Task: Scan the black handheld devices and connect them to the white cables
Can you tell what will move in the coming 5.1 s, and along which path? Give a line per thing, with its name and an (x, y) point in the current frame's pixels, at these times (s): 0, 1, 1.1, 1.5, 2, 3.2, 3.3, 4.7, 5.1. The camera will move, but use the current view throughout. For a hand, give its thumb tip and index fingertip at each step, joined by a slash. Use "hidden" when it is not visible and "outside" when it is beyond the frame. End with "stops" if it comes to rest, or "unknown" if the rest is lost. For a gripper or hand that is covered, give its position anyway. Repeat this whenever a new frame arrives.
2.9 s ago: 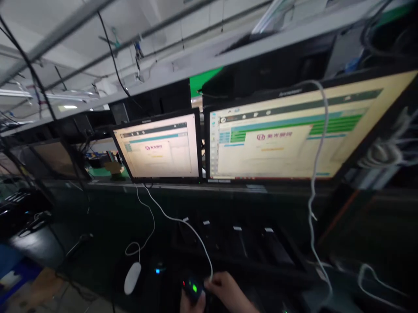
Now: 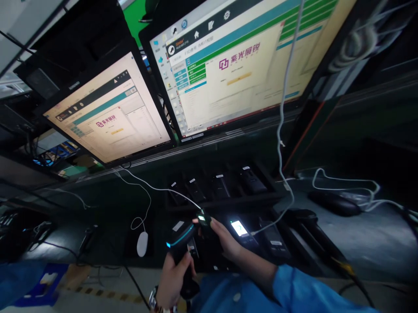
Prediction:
black handheld device: (209, 237) (208, 233) (207, 232) (202, 238) (184, 249) (186, 243) (186, 239) (169, 203) (168, 202)
barcode scanner with blue light: (181, 241) (164, 237) (165, 240) (165, 237) (165, 233) stops
white cable: (163, 190) (165, 191) (165, 191) (168, 192) (169, 196) (155, 198) (155, 195) (154, 169) (154, 169)
left hand: (189, 250)/(189, 254) (172, 243)/(170, 245) (173, 245)/(171, 248) (172, 239)/(163, 237) (182, 239)/(187, 238) (186, 238)/(185, 233) (185, 232)/(185, 227) (170, 199)/(164, 200) (172, 201)/(166, 201)
right hand: (209, 219)/(198, 222) (211, 217)/(199, 225) (211, 218)/(200, 227) (202, 224)/(202, 231) (202, 230)/(201, 234) (195, 239)/(192, 245) (194, 233)/(189, 233) unknown

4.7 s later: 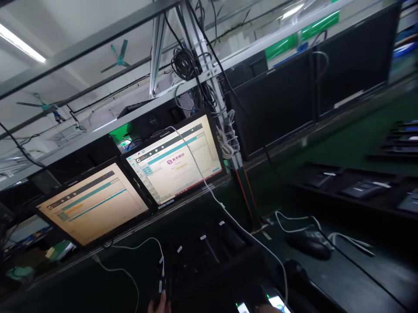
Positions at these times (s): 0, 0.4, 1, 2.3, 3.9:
black handheld device: (158, 290) (156, 290) (159, 284) (158, 284) (157, 281)
black barcode scanner: (295, 273) (295, 273) (295, 273) (295, 273) (276, 291)
left hand: (162, 285)/(155, 289) (164, 288)/(157, 290) (167, 290)/(162, 289) (166, 283)/(164, 289) unknown

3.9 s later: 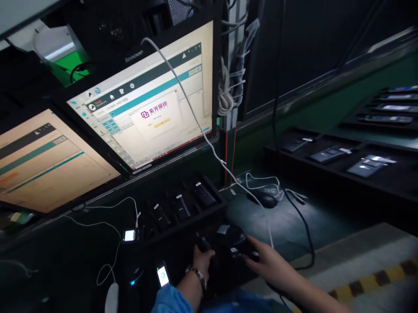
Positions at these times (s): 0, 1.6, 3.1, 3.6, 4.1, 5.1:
black handheld device: hidden (195, 276) (195, 270) (194, 265) (189, 259) hidden
black barcode scanner: (231, 237) (236, 222) (241, 221) stops
white cable: (219, 159) (219, 159) (219, 159) (208, 155) (215, 156) (205, 165)
right hand: (242, 253)/(233, 241) (237, 229)/(241, 231) (214, 280)/(213, 280) (211, 275)/(211, 276) (211, 267)/(201, 266) (204, 265)/(202, 269)

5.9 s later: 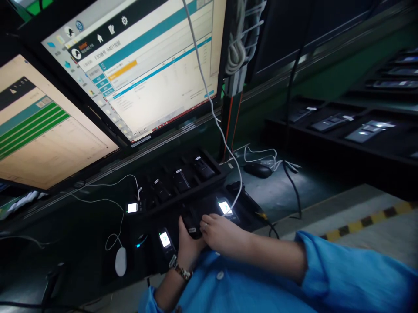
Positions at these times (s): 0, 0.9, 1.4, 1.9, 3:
black handheld device: (134, 208) (134, 208) (134, 208) (135, 216) (187, 234)
black handheld device: (191, 222) (203, 220) (199, 221) (195, 222) hidden
white cable: (112, 184) (112, 184) (112, 184) (112, 184) (122, 204)
white cable: (216, 120) (202, 137) stops
left hand: (213, 235)/(186, 211) (204, 233)/(199, 219) (144, 231)/(147, 231) (136, 214)/(132, 215) (193, 235)/(184, 227)
right hand: (203, 236)/(207, 237) (216, 216)/(213, 219) unknown

